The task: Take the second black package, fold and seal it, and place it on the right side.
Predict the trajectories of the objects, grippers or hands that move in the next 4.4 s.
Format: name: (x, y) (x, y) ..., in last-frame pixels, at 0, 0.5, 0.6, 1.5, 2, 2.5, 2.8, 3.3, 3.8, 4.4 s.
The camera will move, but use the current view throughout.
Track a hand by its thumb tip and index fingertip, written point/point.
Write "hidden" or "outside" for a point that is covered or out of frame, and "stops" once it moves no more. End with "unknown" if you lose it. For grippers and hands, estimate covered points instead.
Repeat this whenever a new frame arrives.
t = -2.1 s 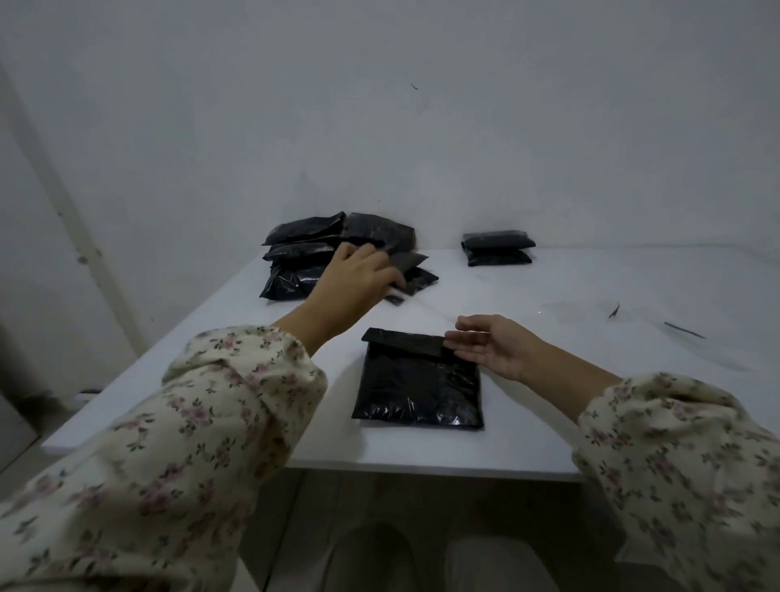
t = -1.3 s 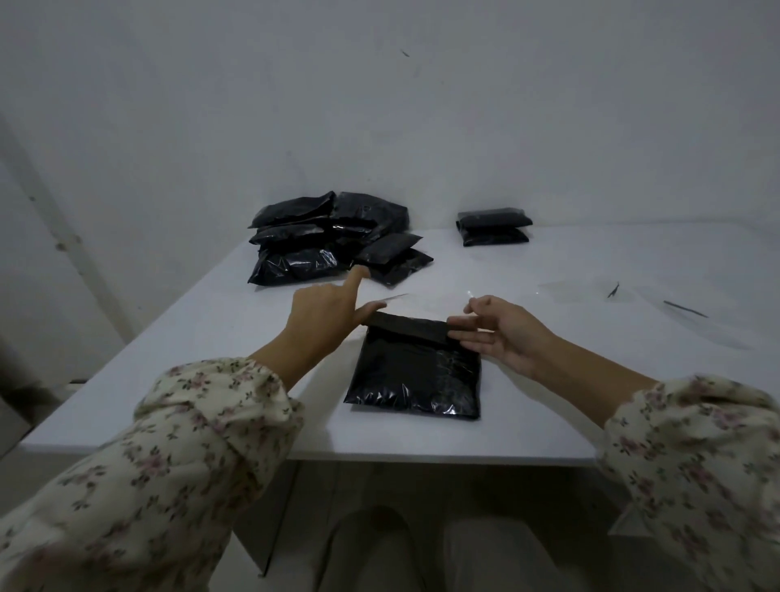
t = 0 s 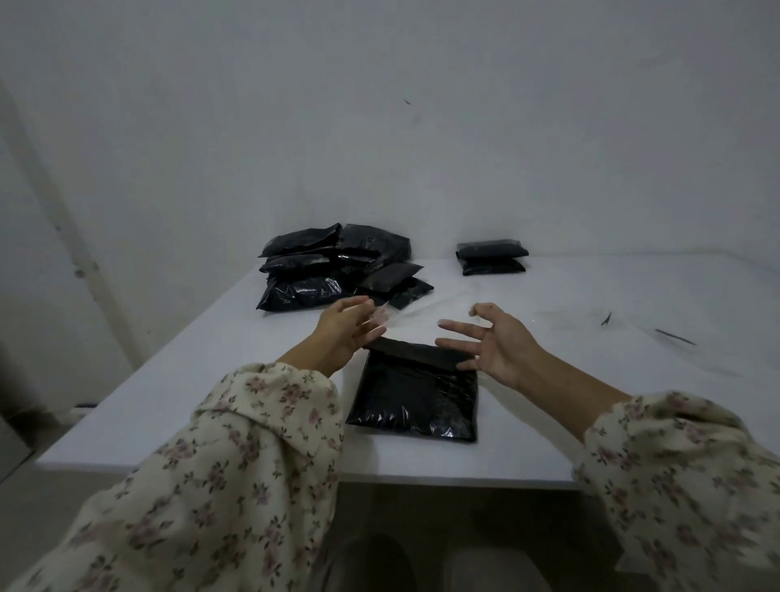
square black plastic package: (414, 389) (414, 389) (414, 389) (414, 389) (414, 389) (411, 389) (412, 390) (415, 387) (409, 387) (399, 404)
clear tape strip: (425, 306) (430, 325) (426, 324) (414, 348) (416, 364) (414, 358) (415, 362) (415, 361) (419, 360) (401, 375)
left hand: (374, 306)/(373, 304) (387, 328)/(379, 315) (377, 325)/(371, 317) (364, 339)/(352, 330) (366, 357)/(347, 350) (367, 349)/(349, 343) (369, 355)/(343, 342) (362, 365)/(332, 333) (391, 354)/(384, 365) (371, 347)/(362, 315)
right hand: (471, 312)/(471, 320) (468, 317)/(473, 328) (468, 327)/(472, 335) (464, 348)/(471, 350) (468, 363)/(481, 367) (472, 362)/(480, 362) (471, 367)/(477, 366) (473, 367)/(484, 361) (471, 357)/(469, 360) (449, 365)/(452, 370)

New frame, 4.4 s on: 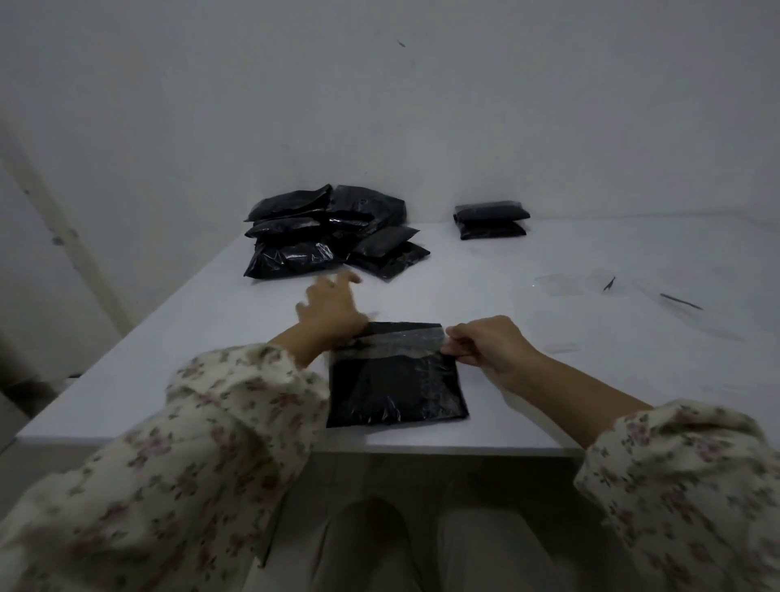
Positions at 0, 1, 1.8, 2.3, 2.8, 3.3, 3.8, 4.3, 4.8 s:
square black plastic package: (394, 373) (398, 393) (400, 383) (400, 385) (396, 371) (387, 350) (374, 344) (370, 338) (417, 300)
clear tape strip: (396, 343) (406, 351) (413, 348) (413, 351) (403, 333) (380, 315) (372, 313) (372, 315) (419, 279)
left hand: (364, 315)/(355, 282) (400, 316)/(385, 300) (413, 381)/(428, 342) (413, 383)/(425, 344) (400, 326)/(386, 302) (412, 260)/(390, 262) (403, 240)/(385, 241) (415, 247)/(398, 243) (363, 271)/(355, 278)
right hand: (446, 333)/(449, 338) (432, 330)/(443, 340) (447, 339)/(459, 352) (447, 345)/(479, 359) (419, 349)/(420, 340) (407, 292)/(407, 305) (408, 296)/(404, 262) (408, 302)/(405, 305) (442, 301)/(434, 297)

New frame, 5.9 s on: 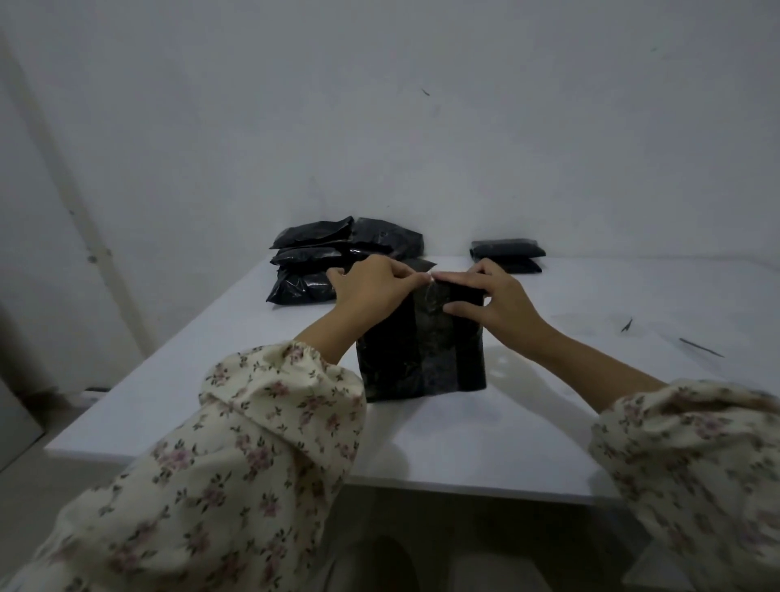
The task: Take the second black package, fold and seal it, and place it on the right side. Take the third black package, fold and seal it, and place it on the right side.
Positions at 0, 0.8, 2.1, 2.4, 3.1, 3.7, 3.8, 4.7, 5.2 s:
square black plastic package: (423, 337) (432, 301) (578, 267) stops
small black plastic package: (408, 270) (408, 270) (408, 270) (408, 270) (419, 276) (410, 309) (418, 324) (439, 376) (444, 376)
clear tape strip: (435, 336) (435, 282) (574, 258) stops
left hand: (429, 264)/(422, 275) (395, 274)/(398, 285) (505, 287)/(491, 274) (493, 284)/(486, 276) (404, 289)/(408, 272) (387, 302)/(375, 286) (394, 312)/(390, 294) (389, 349)/(405, 351) (413, 356)/(417, 342)
right hand: (444, 304)/(436, 262) (461, 295)/(487, 303) (587, 262)/(585, 260) (556, 272)/(554, 277) (418, 264)/(413, 281) (436, 284)/(436, 280) (437, 299)/(435, 291) (463, 356)/(459, 350) (468, 354)/(460, 345)

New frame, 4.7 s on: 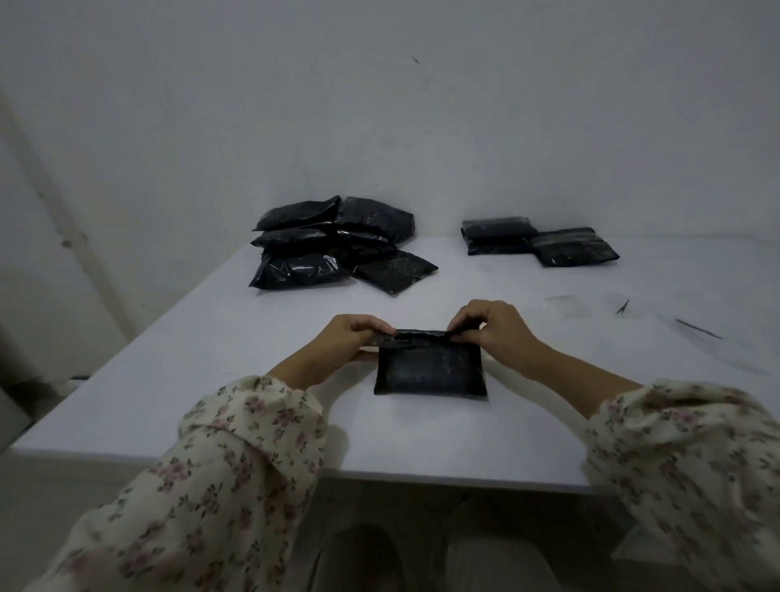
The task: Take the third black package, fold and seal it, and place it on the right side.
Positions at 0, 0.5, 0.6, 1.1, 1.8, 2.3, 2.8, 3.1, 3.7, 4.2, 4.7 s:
small black plastic package: (429, 363) (434, 363) (432, 365) (431, 373) (451, 373) (481, 385) (492, 376) (491, 372) (482, 338) (486, 336) (497, 339)
clear tape strip: hidden hidden hidden hidden hidden (557, 345) (557, 345) (562, 344) (553, 298) (538, 245) (509, 272)
left hand: (377, 335)/(394, 337) (402, 342)/(407, 328) (398, 343)/(406, 335) (389, 350)/(401, 353) (476, 396)/(474, 349) (519, 404)/(524, 367) (532, 396)/(540, 367) (532, 391)/(538, 365) (515, 345)/(525, 325) (520, 344)/(537, 332) (506, 271)/(520, 298)
right hand: (454, 341)/(450, 336) (459, 339)/(451, 330) (462, 340)/(451, 337) (479, 365)/(457, 359) (493, 376)/(474, 366) (582, 380)/(578, 361) (552, 372)/(548, 357) (575, 351)/(570, 351) (560, 269)/(549, 274) (561, 223)/(552, 231) (546, 261)/(548, 274)

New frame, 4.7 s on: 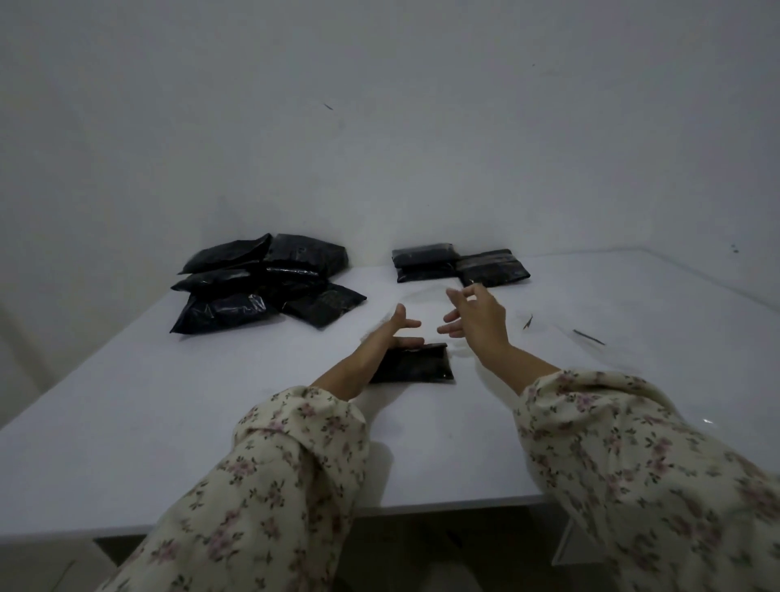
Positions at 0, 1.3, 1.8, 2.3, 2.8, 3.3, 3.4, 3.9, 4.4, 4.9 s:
small black plastic package: (411, 364) (411, 363) (412, 365) (408, 370) (407, 374) (406, 374) (406, 374) (399, 376) (392, 373) (380, 373)
clear tape strip: (414, 300) (423, 325) (420, 336) (414, 352) (407, 357) (406, 357) (406, 357) (403, 362) (389, 358) (377, 360)
left hand: (404, 301)/(427, 324) (386, 310)/(417, 317) (390, 321)/(413, 336) (384, 340)/(392, 354) (384, 345)/(378, 364) (383, 346)/(377, 365) (382, 346)/(376, 366) (375, 350)/(374, 369) (366, 347)/(373, 364) (359, 346)/(368, 363)
right hand: (448, 287)/(454, 298) (436, 308)/(424, 349) (443, 332)/(450, 337) (438, 349)/(441, 349) (433, 357)/(447, 355) (430, 365)/(449, 364) (428, 364)/(452, 365) (437, 376)/(439, 371) (396, 368)/(398, 362) (394, 374)/(389, 363)

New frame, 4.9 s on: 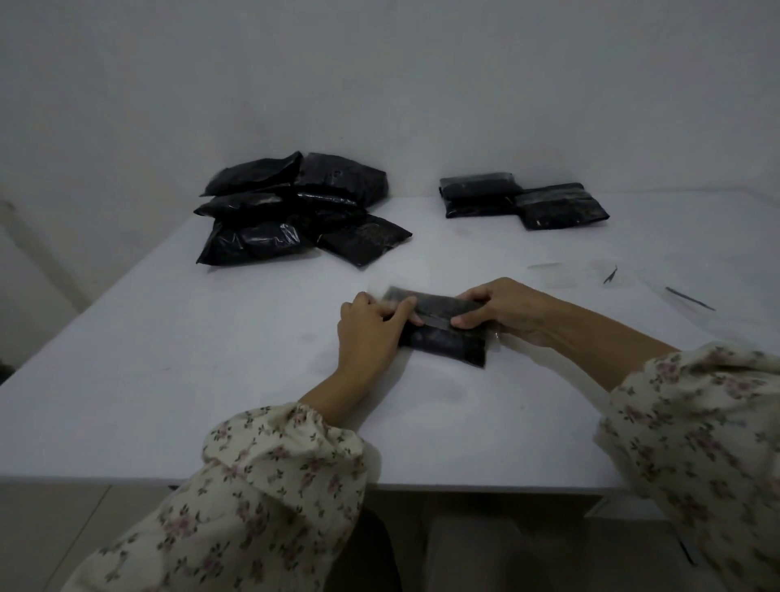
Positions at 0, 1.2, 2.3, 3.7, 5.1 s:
small black plastic package: (436, 326) (442, 316) (455, 314) (417, 268) (426, 291)
clear tape strip: (434, 311) (438, 303) (453, 308) (432, 261) hidden
left hand: (413, 295)/(423, 314) (387, 288)/(388, 293) (409, 280)/(414, 281) (423, 271)/(397, 258) (424, 294)/(414, 275)
right hand: (452, 329)/(446, 315) (463, 326)/(452, 309) (435, 300)/(426, 285) (421, 269)/(448, 229) (432, 284)/(428, 274)

